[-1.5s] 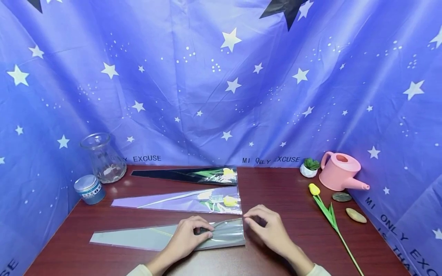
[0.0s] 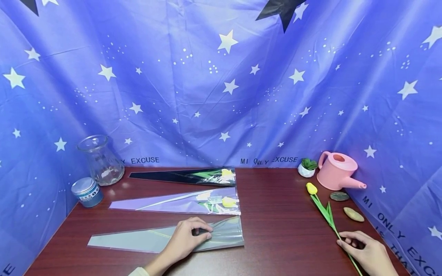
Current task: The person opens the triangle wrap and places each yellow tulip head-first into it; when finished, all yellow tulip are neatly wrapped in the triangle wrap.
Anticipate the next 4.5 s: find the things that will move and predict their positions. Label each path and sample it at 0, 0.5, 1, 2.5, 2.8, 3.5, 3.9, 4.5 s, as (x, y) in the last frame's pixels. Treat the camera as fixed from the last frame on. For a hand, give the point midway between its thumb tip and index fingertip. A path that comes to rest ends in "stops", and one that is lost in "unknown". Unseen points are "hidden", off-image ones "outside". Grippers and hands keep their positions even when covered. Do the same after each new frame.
yellow tulip with green stem: (331, 222) (327, 218) (311, 200) (290, 210) (282, 210) (279, 212) (300, 209) (286, 212)
right hand: (344, 241) (342, 235) (320, 218) (281, 217) (273, 219) (269, 220) (289, 216) (275, 220)

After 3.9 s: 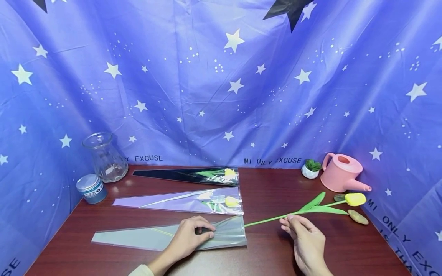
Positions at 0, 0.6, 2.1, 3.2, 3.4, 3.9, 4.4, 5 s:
yellow tulip with green stem: (304, 211) (290, 213) (263, 223) (261, 226) (261, 226) (257, 225) (241, 232) (228, 234)
right hand: (292, 217) (278, 221) (253, 228) (290, 218) (289, 220) (287, 224) (269, 235) (255, 237)

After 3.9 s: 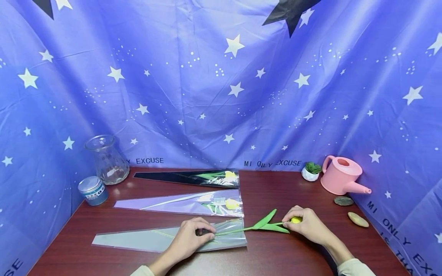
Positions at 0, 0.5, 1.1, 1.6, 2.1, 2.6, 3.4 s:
yellow tulip with green stem: (257, 227) (241, 234) (228, 236) (227, 236) (227, 236) (220, 235) (216, 234)
right hand: (287, 226) (269, 237) (255, 239) (263, 237) (273, 238) (263, 238) (242, 234)

